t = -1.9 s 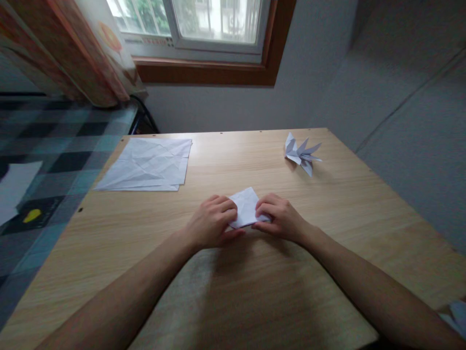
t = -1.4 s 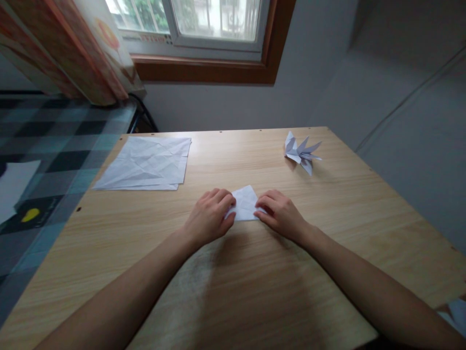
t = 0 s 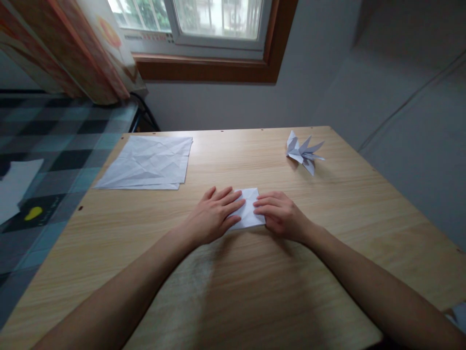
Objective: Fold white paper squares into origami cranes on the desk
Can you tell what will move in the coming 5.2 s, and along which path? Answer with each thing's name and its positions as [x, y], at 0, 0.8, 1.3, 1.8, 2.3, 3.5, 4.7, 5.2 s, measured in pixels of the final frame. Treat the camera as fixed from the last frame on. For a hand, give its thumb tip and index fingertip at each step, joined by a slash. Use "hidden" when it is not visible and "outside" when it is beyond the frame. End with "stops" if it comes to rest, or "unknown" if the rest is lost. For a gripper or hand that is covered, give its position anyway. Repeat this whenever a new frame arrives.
left hand: [239, 218]/[245, 204] [242, 223]/[248, 206] [240, 223]/[247, 204] [228, 217]/[247, 199] [244, 226]/[240, 211] [239, 215]/[232, 222] [239, 212]/[240, 211] [234, 204]/[239, 179]
right hand: [267, 215]/[254, 216] [248, 230]/[245, 236] [262, 214]/[249, 193] [266, 219]/[267, 229] [270, 202]/[267, 206] [246, 216]/[236, 211] [253, 221]/[260, 220] [256, 218]/[246, 221]

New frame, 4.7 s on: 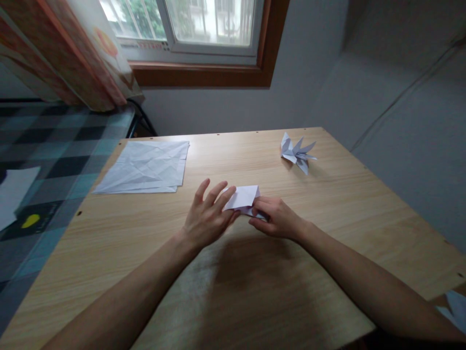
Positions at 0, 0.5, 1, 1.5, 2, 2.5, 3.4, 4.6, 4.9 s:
white paper square being folded: [243, 200] [240, 200] [241, 203] [238, 206] [239, 207] [235, 215] [249, 196] [251, 195] [253, 190]
left hand: [235, 213]/[236, 211] [230, 205]/[234, 181] [232, 202]/[233, 199] [227, 195]/[226, 209] [229, 198]/[228, 202] [227, 197]/[229, 204] [240, 213]/[234, 218] [238, 216]/[241, 216] [239, 219]/[244, 215]
right hand: [250, 220]/[256, 220] [253, 218]/[242, 220] [245, 232]/[237, 227] [238, 249]/[228, 231] [237, 248]/[227, 230] [244, 235]/[233, 231] [250, 211]/[249, 206] [263, 191]/[275, 174] [260, 195]/[257, 189]

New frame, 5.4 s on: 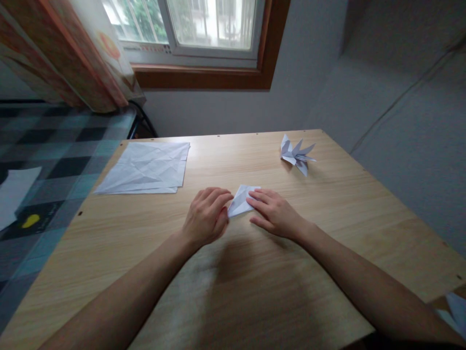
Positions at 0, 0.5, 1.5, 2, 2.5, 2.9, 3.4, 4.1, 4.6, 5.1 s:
white paper square being folded: [242, 200] [244, 200] [248, 203] [252, 215] [251, 211] [242, 202] [239, 199] stops
left hand: [227, 208]/[235, 202] [238, 217]/[243, 207] [240, 212]/[237, 189] [227, 212]/[244, 199] [244, 226]/[251, 215] [238, 218]/[240, 204] [223, 210]/[227, 209] [233, 210]/[232, 209] [232, 214]/[235, 212] [228, 208]/[228, 204]
right hand: [250, 219]/[246, 202] [256, 202]/[253, 201] [250, 207]/[252, 186] [267, 210]/[251, 181] [259, 202]/[248, 194] [251, 216]/[246, 197] [263, 197]/[260, 196] [238, 225]/[230, 215] [244, 221]/[244, 219] [254, 213]/[252, 218]

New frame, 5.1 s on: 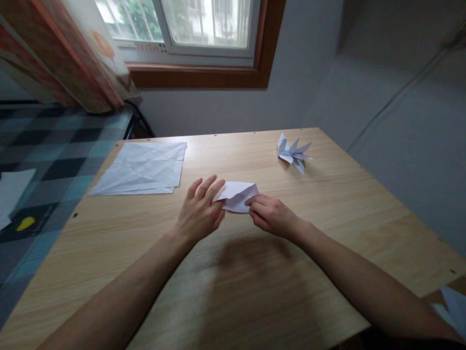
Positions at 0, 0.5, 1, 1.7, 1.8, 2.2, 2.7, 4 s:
left hand: [225, 207]/[225, 203] [229, 211]/[232, 205] [221, 205]/[226, 177] [224, 196]/[222, 206] [224, 196]/[222, 204] [222, 196]/[221, 193] [237, 219]/[233, 221] [234, 221]/[241, 218]
right hand: [251, 212]/[249, 217] [250, 218]/[245, 217] [247, 220]/[239, 221] [247, 230]/[233, 227] [251, 222]/[236, 222] [248, 212]/[246, 215] [248, 211]/[249, 216] [248, 211]/[246, 186]

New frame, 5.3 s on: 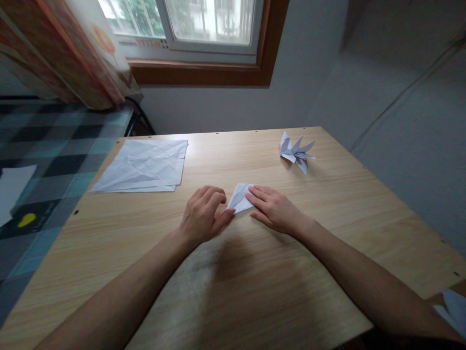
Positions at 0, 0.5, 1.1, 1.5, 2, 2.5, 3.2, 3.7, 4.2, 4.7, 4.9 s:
white paper square being folded: [242, 198] [243, 203] [246, 205] [248, 205] [240, 205] [242, 205] [242, 208] [243, 211] stops
left hand: [233, 209]/[229, 205] [234, 215]/[244, 208] [235, 217]/[244, 212] [237, 226]/[245, 219] [242, 228]/[242, 213] [244, 234]/[243, 207] [232, 214]/[239, 201] [228, 209]/[237, 199] [226, 210]/[237, 199] [228, 204]/[235, 195] [228, 204]/[230, 194]
right hand: [250, 214]/[244, 197] [249, 206]/[240, 197] [254, 206]/[246, 190] [261, 196]/[258, 180] [249, 211]/[244, 198] [252, 207]/[248, 197] [255, 206]/[248, 201] [255, 207]/[248, 203] [254, 206]/[248, 205] [250, 203]/[252, 209] [249, 205]/[253, 206]

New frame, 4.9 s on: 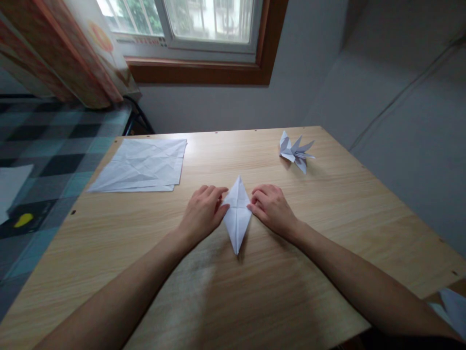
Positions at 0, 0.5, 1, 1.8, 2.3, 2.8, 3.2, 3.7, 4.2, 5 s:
white paper square being folded: [238, 212] [239, 213] [243, 212] [249, 223] [241, 208] stops
left hand: [227, 204]/[228, 194] [229, 206]/[224, 205] [229, 201]/[224, 205] [226, 206]/[233, 204] [227, 207]/[232, 209] [234, 210]/[229, 210] [232, 208]/[227, 196] [230, 207]/[230, 206] [238, 217]/[233, 216] [232, 210]/[233, 206]
right hand: [248, 204]/[252, 206] [248, 208]/[251, 203] [249, 201]/[247, 203] [265, 208]/[258, 211] [254, 211]/[242, 206] [246, 209]/[250, 207] [248, 205]/[248, 195] [255, 199]/[250, 204] [245, 212]/[243, 204] [237, 237]/[239, 226]

